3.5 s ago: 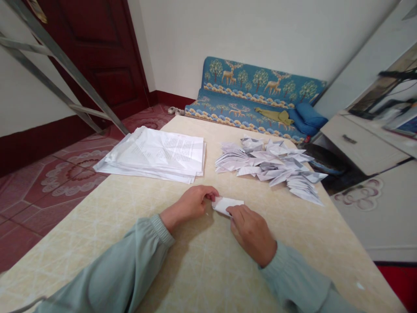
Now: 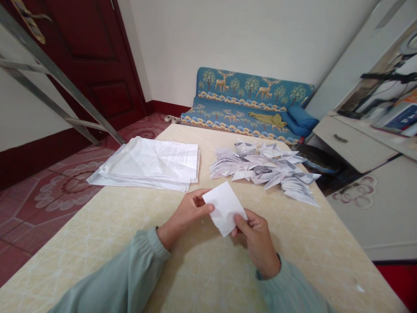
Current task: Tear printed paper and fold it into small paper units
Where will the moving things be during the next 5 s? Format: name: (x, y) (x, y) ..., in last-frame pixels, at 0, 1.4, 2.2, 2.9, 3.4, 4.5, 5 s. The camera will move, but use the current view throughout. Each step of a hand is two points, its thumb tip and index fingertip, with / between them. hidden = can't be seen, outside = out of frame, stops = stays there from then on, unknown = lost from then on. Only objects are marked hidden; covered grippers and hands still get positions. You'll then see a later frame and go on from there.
small white folded paper: (225, 209) (227, 218) (233, 213) (232, 205) (230, 206) (232, 216) (227, 215)
left hand: (216, 206)/(219, 198) (216, 215)/(221, 216) (198, 188)/(195, 203) (218, 209)/(215, 209) (216, 208)/(215, 209) (217, 232)/(223, 236) (216, 240)/(225, 240)
right hand: (234, 215)/(231, 222) (232, 221)/(229, 218) (244, 209)/(239, 222) (257, 207)/(237, 210) (251, 209)/(240, 211) (247, 215)/(245, 209) (241, 229)/(237, 228)

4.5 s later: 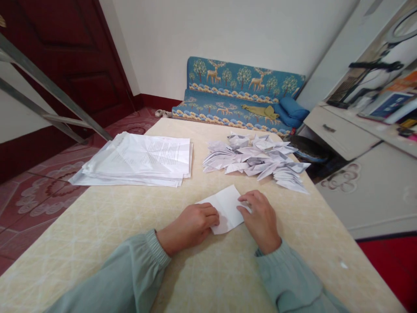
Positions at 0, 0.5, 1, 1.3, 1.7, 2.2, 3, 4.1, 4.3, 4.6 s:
left hand: (211, 225)/(217, 229) (210, 233)/(219, 233) (214, 232)/(224, 235) (215, 224)/(213, 226) (212, 218)/(202, 225) (211, 218)/(201, 224) (213, 216)/(203, 221) (212, 215)/(215, 213) (212, 215)/(218, 216) (216, 216)/(217, 214)
right hand: (240, 206)/(238, 201) (234, 221)/(231, 220) (234, 221)/(232, 220) (235, 222)/(232, 221) (235, 221)/(232, 222) (235, 221)/(232, 222) (236, 222)/(232, 222) (236, 221)/(233, 222) (236, 222)/(232, 222) (232, 217)/(233, 220)

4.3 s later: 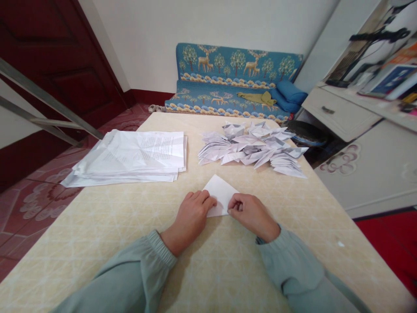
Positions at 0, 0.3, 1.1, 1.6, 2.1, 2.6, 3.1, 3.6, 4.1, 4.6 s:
small white folded paper: (220, 197) (219, 196) (220, 195) (218, 193) (219, 193) (219, 196) (226, 197) (224, 206) (223, 203) (223, 201)
left hand: (210, 206)/(215, 206) (213, 207)/(215, 204) (211, 212)/(211, 204) (214, 214)/(211, 204) (214, 211)/(210, 203) (208, 220)/(208, 202) (205, 208)/(214, 206) (213, 217)/(217, 218) (208, 226)/(220, 221) (202, 221)/(218, 223)
right hand: (233, 211)/(230, 211) (230, 206)/(230, 209) (228, 209)/(230, 186) (221, 193)/(223, 175) (223, 215)/(212, 211) (216, 220)/(216, 222) (218, 208)/(213, 209) (251, 219)/(228, 215) (233, 224)/(226, 222) (229, 207)/(230, 212)

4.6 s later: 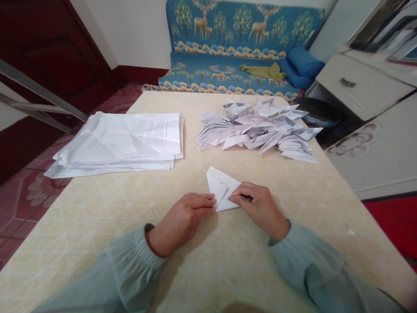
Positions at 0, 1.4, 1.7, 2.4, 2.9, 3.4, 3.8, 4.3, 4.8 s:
left hand: (201, 212)/(219, 213) (202, 212)/(219, 212) (200, 212)/(220, 205) (209, 217)/(222, 208) (209, 217)/(222, 209) (212, 220)/(221, 212) (217, 227)/(223, 215) (219, 242)/(224, 226) (234, 253)/(233, 248)
right hand: (231, 196)/(232, 202) (233, 191)/(233, 188) (233, 191)/(232, 189) (233, 191)/(233, 188) (232, 190)/(232, 188) (230, 190)/(229, 192) (226, 189)/(228, 186) stops

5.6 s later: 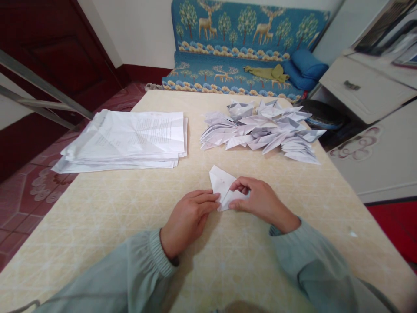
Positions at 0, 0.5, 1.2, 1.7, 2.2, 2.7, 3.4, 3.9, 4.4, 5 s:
small white folded paper: (225, 189) (225, 188) (226, 189) (225, 188) (224, 190) (231, 187) (231, 187) (226, 190) (233, 197) (231, 223)
left hand: (209, 209)/(225, 206) (209, 209)/(225, 208) (217, 219)/(226, 213) (215, 220)/(226, 212) (215, 221)/(227, 211) (222, 223)/(229, 210) (218, 223)/(229, 210) (218, 219)/(226, 215) (223, 223)/(230, 209) (227, 227)/(232, 212)
right hand: (230, 204)/(232, 192) (229, 199)/(238, 200) (228, 201)/(236, 196) (233, 191)/(233, 191) (222, 187)/(229, 185) (227, 235)/(222, 203) (220, 255)/(226, 206) (207, 201)/(203, 177) (214, 190)/(209, 183) (237, 207)/(244, 215)

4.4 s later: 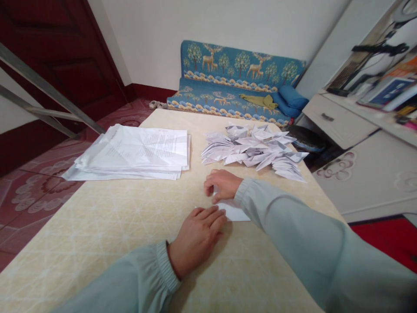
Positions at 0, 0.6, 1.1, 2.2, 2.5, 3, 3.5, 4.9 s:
small white folded paper: (231, 209) (229, 234) (226, 233) (220, 213) (219, 213) (218, 213) (216, 213) (214, 213)
left hand: (222, 232)/(229, 220) (225, 237)/(230, 223) (221, 239)/(228, 230) (214, 235)/(217, 215) (212, 230)/(219, 217) (206, 221)/(217, 215) (207, 212)/(208, 213) (197, 207)/(193, 209)
right hand: (213, 202)/(209, 195) (234, 218)/(240, 227) (230, 216)/(224, 203) (240, 223)/(231, 219) (234, 224)/(229, 225) (229, 221)/(223, 217) (226, 212)/(224, 215) (232, 209)/(235, 211)

